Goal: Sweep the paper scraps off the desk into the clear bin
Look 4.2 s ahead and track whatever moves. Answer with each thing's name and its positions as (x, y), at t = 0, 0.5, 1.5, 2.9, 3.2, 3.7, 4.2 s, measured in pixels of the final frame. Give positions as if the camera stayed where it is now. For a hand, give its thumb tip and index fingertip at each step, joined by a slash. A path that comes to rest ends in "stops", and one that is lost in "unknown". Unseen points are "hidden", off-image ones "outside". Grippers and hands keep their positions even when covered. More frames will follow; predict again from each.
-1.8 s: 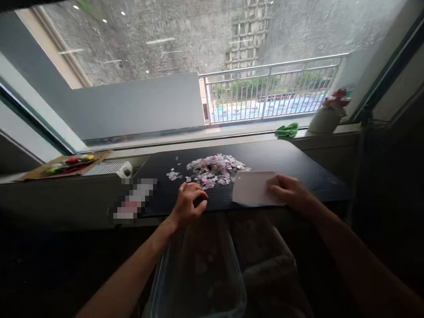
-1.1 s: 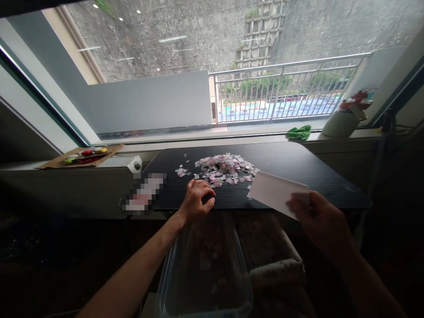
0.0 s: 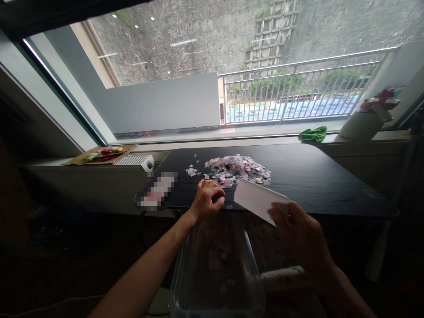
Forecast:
white plastic scraper card: (260, 201) (252, 195) (242, 198) (273, 184) (284, 183) (288, 191) (284, 196)
left hand: (221, 198)/(224, 198) (218, 191)/(222, 194) (208, 211)/(210, 211) (222, 198)/(224, 197) (222, 198)/(224, 197) (242, 204)/(243, 201) (248, 210)/(254, 209)
right hand: (273, 211)/(272, 211) (264, 198)/(264, 201) (254, 196)/(251, 195) (289, 187)/(288, 188) (299, 186)/(297, 186) (302, 191)/(299, 191) (297, 195)/(294, 193)

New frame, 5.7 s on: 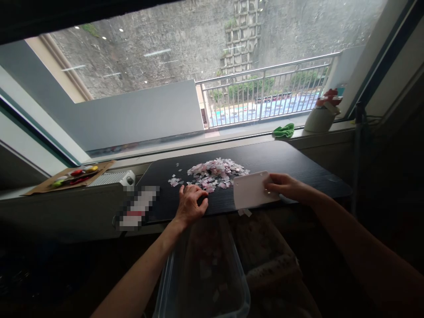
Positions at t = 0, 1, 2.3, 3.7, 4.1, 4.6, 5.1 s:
white plastic scraper card: (254, 190) (270, 176) (265, 191) (262, 175) (261, 178) (257, 175) (251, 183)
right hand: (263, 188)/(260, 186) (281, 176)/(280, 176) (276, 191)/(274, 190) (271, 176)/(272, 178) (271, 177)/(271, 179) (267, 177)/(268, 179) (263, 183)/(265, 185)

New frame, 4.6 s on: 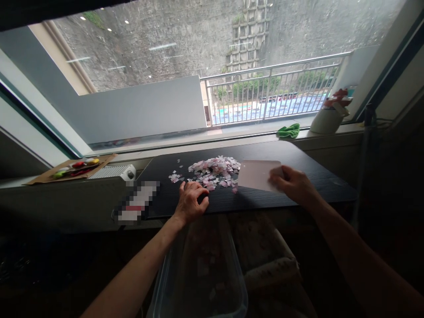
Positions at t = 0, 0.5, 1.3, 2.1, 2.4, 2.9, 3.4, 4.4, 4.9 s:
white plastic scraper card: (260, 175) (253, 183) (242, 193) (247, 196) (241, 194) (233, 198) (232, 199) (238, 191) (230, 198)
left hand: (206, 198)/(209, 196) (206, 198)/(209, 196) (184, 197)/(188, 194) (186, 198)/(189, 197) (187, 198)/(189, 196) (187, 198)/(189, 196) (190, 202)/(194, 200) (197, 212)/(200, 210) (198, 214)/(201, 209)
right hand: (270, 178)/(271, 179) (266, 183)/(267, 185) (252, 195)/(254, 196) (256, 200)/(260, 203) (251, 197)/(254, 200) (246, 199)/(247, 200) (244, 199)/(243, 199) (249, 193)/(249, 193) (242, 198)/(242, 198)

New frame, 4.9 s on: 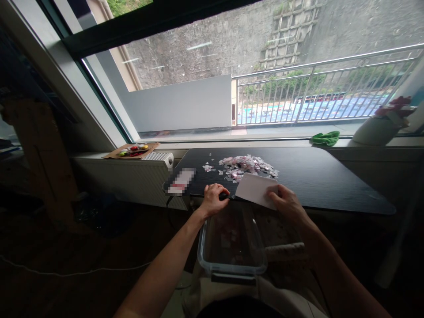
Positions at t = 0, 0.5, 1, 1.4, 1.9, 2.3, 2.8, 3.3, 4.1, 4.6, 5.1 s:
white plastic scraper card: (256, 191) (257, 188) (260, 176) (258, 180) (264, 178) (257, 182) (253, 186) (253, 187) (248, 171) (243, 175) (245, 174)
left hand: (227, 200)/(229, 196) (226, 199)/(228, 195) (218, 181)/(220, 182) (218, 182)/(220, 182) (218, 182)/(220, 183) (218, 181)/(220, 183) (218, 181)/(221, 183) (218, 181)/(220, 183) (215, 180)/(219, 180) stops
right hand: (269, 192)/(268, 193) (269, 190)/(268, 190) (265, 178)/(267, 179) (267, 183)/(268, 180) (272, 181)/(273, 178) (268, 185)/(268, 183) (262, 189)/(261, 187) (263, 189)/(262, 186) (254, 176)/(253, 173) (251, 177)/(248, 173) (254, 176)/(252, 173)

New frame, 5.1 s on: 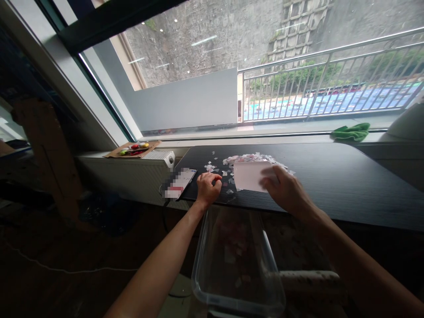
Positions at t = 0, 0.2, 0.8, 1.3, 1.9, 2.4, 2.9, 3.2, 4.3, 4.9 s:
white plastic scraper card: (253, 176) (255, 175) (251, 180) (257, 177) (257, 183) (253, 178) (256, 182) (258, 185) (285, 177) (282, 176)
left hand: (217, 181)/(222, 181) (217, 181)/(222, 181) (217, 180)/(222, 181) (217, 181)/(222, 181) (218, 181)/(223, 182) (218, 181)/(222, 181) (217, 185)/(221, 186) (222, 205)/(224, 201) (227, 198)/(229, 198) (226, 185)/(230, 183)
right hand: (265, 179)/(261, 175) (266, 179)/(263, 173) (265, 182)/(261, 178) (268, 182)/(267, 179) (269, 186)/(268, 183) (261, 183)/(261, 179) (268, 185)/(268, 183) (268, 190)/(269, 188) (295, 181)/(296, 178) (298, 177)/(294, 175)

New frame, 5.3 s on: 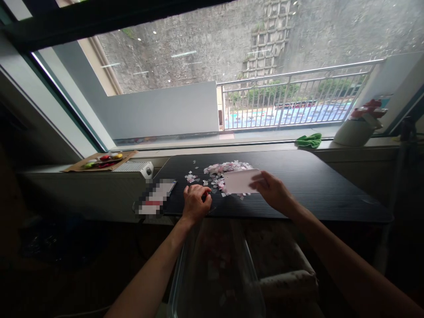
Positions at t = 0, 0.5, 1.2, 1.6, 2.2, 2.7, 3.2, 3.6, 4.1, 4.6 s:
white plastic scraper card: (241, 182) (238, 183) (266, 188) (266, 193) (273, 193) (276, 191) (276, 197) (273, 198) (270, 179) (255, 188)
right hand: (256, 184)/(253, 181) (250, 185)/(248, 183) (278, 190)/(279, 188) (274, 194)/(277, 190) (282, 193)/(280, 188) (285, 193)/(283, 186) (288, 198)/(284, 190) (284, 198)/(279, 191) (278, 183)/(280, 181) (267, 190)/(266, 187)

